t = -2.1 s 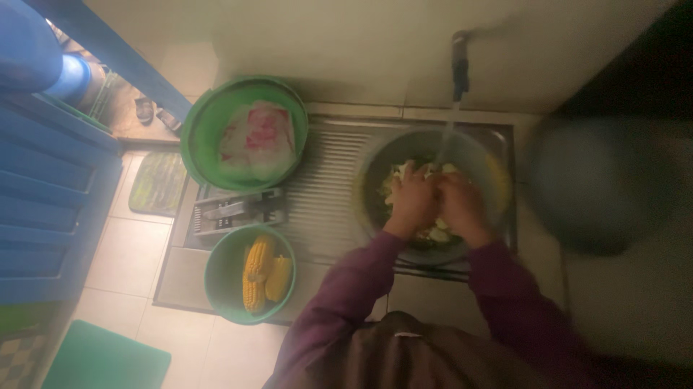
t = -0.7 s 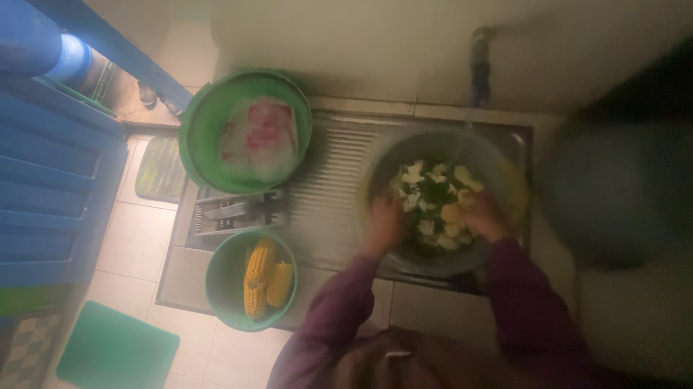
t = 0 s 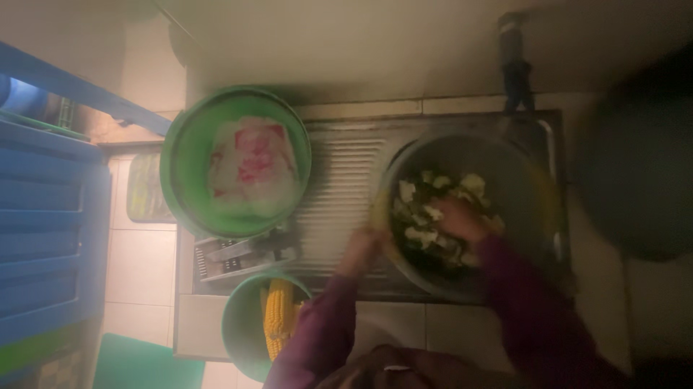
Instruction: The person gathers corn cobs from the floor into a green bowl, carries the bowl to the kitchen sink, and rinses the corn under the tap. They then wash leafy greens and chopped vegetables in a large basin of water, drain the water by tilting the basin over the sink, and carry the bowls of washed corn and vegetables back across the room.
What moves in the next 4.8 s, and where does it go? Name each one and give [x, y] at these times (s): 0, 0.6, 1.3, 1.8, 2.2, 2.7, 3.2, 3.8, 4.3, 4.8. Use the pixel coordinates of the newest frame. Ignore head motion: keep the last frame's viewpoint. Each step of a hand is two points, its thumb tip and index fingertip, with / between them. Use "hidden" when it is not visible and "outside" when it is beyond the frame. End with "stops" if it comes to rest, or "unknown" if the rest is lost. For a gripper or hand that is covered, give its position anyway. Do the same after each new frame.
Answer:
leafy greens and chopped vegetables: [442, 220] [451, 225] [446, 204] [444, 205] [436, 209] [436, 209] [441, 223] [443, 220] [435, 223] [451, 218]
left hand: [386, 235]/[381, 237] [372, 225]/[377, 227] [384, 198]/[384, 192] [420, 259]/[404, 237] [393, 225]/[376, 204] [400, 200]/[381, 172] [401, 260]/[388, 242] [385, 191]/[379, 172] [378, 219]/[370, 197] [380, 205]/[381, 184]
right hand: [434, 223]/[431, 204] [419, 226]/[411, 210] [450, 186]/[450, 162] [460, 202]/[454, 191] [449, 187]/[460, 177] [448, 190]/[445, 171] [454, 221]/[455, 211] [457, 210]/[457, 203] [443, 225]/[436, 204] [401, 228]/[400, 204]

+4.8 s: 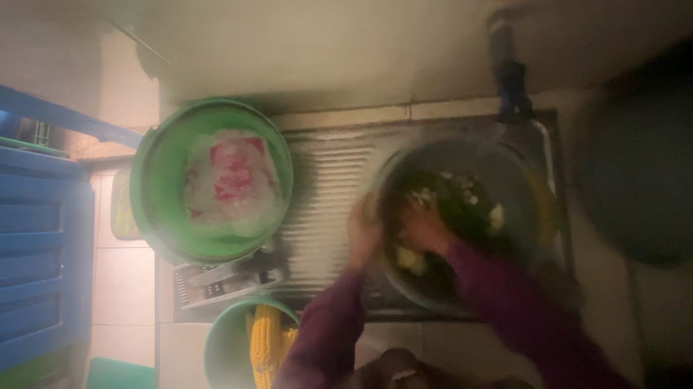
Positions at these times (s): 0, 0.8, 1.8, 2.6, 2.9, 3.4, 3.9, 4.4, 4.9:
large grey basin with yellow handles: [463, 225] [463, 214] [456, 221] [456, 221] [456, 221] [456, 221] [452, 213] stops
leafy greens and chopped vegetables: [450, 225] [436, 221] [447, 223] [467, 228] [467, 228] [467, 238] [486, 259] stops
left hand: [376, 214]/[375, 192] [386, 228]/[360, 204] [420, 190]/[409, 170] [447, 107]/[466, 101] [459, 116]/[473, 108] [433, 216]/[427, 199] [392, 208]/[392, 191] [481, 111]/[493, 114] [404, 245]/[392, 216]
right hand: [399, 236]/[396, 211] [437, 199]/[436, 188] [461, 167]/[456, 162] [467, 107]/[463, 100] [476, 110]/[467, 109] [461, 117]/[460, 109] [474, 126]/[467, 121] [499, 134]/[490, 128] [453, 101]/[454, 105]

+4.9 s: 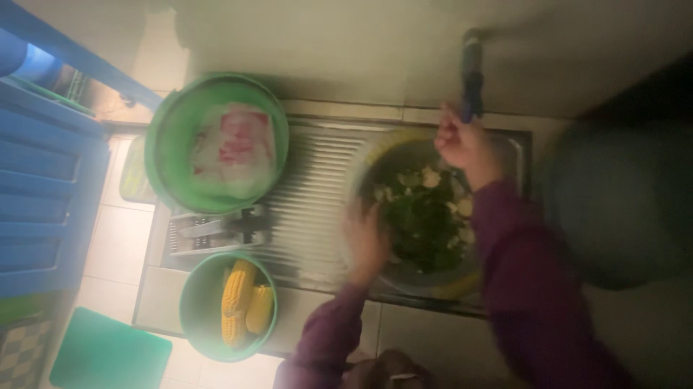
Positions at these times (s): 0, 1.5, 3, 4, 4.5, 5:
large grey basin with yellow handles: [429, 212] [439, 220] stops
leafy greens and chopped vegetables: [422, 218] [419, 221] [412, 215] [425, 219] [415, 208] [404, 217]
left hand: [383, 231]/[376, 202] [363, 234]/[351, 204] [372, 217]/[356, 196] [363, 225]/[353, 200] stops
right hand: [446, 109]/[447, 112] [431, 223]/[436, 211] [433, 209]/[457, 182] [422, 271]/[416, 236] [446, 203]/[460, 181] [424, 180]/[444, 166]

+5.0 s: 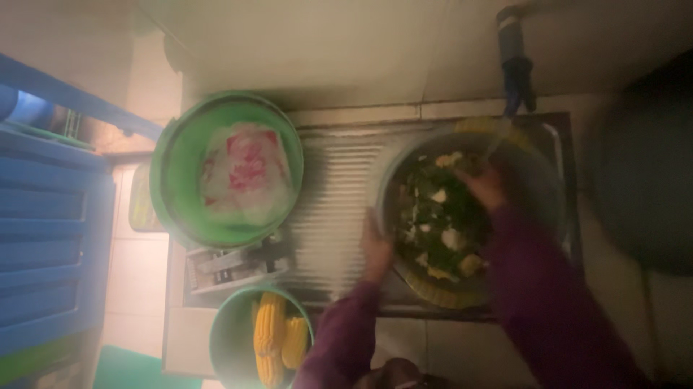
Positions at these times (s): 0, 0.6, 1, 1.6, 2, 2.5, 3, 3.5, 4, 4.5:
leafy greens and chopped vegetables: [442, 218] [464, 216] [459, 212] [454, 223] [464, 220] [452, 225] [447, 222] [441, 231] [452, 234] [449, 223]
left hand: [392, 229]/[373, 206] [400, 239]/[396, 220] [400, 241]/[396, 221] [399, 242]/[395, 222] [394, 244]/[390, 223] [406, 272]/[396, 265] [392, 261]/[383, 252] [420, 299]/[408, 295] [425, 303]/[419, 306] [427, 296]/[421, 295]
right hand: [449, 172]/[467, 155] [439, 260]/[453, 227] [457, 200]/[460, 184] [451, 229]/[448, 220] [406, 225]/[403, 210] [441, 227]/[441, 198] [473, 224]/[479, 204] [444, 193]/[450, 186] [456, 249]/[448, 228] [441, 204]/[441, 190]

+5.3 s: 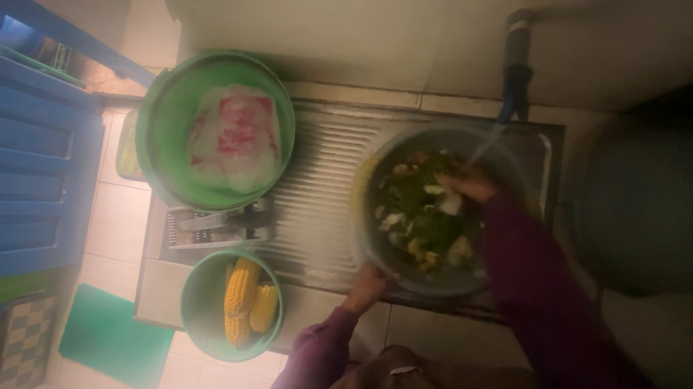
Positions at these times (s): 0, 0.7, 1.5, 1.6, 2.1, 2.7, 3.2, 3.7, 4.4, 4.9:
left hand: [397, 277]/[394, 276] [400, 272]/[392, 283] [399, 280]/[395, 283] [399, 277]/[392, 288] [393, 275]/[387, 279] [395, 272]/[388, 263] [367, 216]/[356, 196] [558, 317]/[559, 306] [499, 375]/[503, 386] [526, 302]/[534, 300]
right hand: [440, 180]/[445, 171] [469, 208]/[458, 206] [407, 234]/[401, 209] [426, 226]/[421, 206] [409, 227]/[409, 209] [426, 221]/[430, 204] [439, 204]/[452, 184] [426, 174]/[432, 165] [452, 155]/[451, 155] [414, 190]/[427, 171]

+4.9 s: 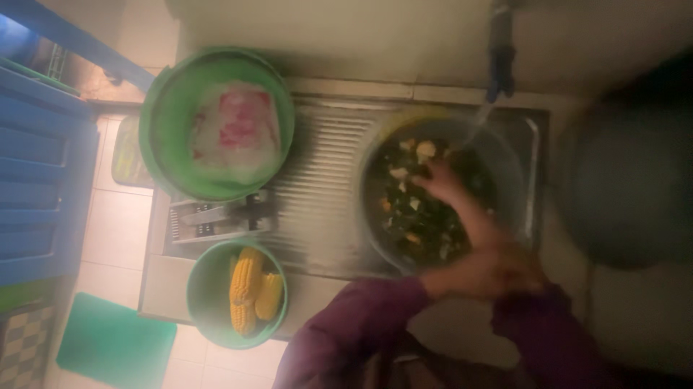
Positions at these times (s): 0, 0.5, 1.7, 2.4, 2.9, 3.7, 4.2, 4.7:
large grey basin with yellow handles: [442, 196] [442, 196] [442, 196] [440, 198] [443, 194] [443, 194] [434, 194] [430, 216]
leafy greens and chopped vegetables: [427, 203] [446, 213] [446, 217] [426, 196] [430, 203] [432, 201] [430, 198] [425, 216]
blue tap handle: [502, 70] [502, 70] [505, 53] [525, 57] stops
left hand: [523, 275]/[530, 273] [495, 77]/[508, 84] [535, 68]/[534, 58] [382, 221]/[360, 203] [284, 276]/[301, 257] [405, 195]/[404, 185] [376, 224]/[351, 211] [347, 251]/[346, 243]
right hand: [411, 179]/[423, 160] [437, 189]/[434, 188] [428, 155]/[430, 148] [403, 188]/[416, 149] [423, 204]/[437, 190] [445, 189]/[444, 184] [496, 151]/[504, 141] [510, 169]/[513, 159]

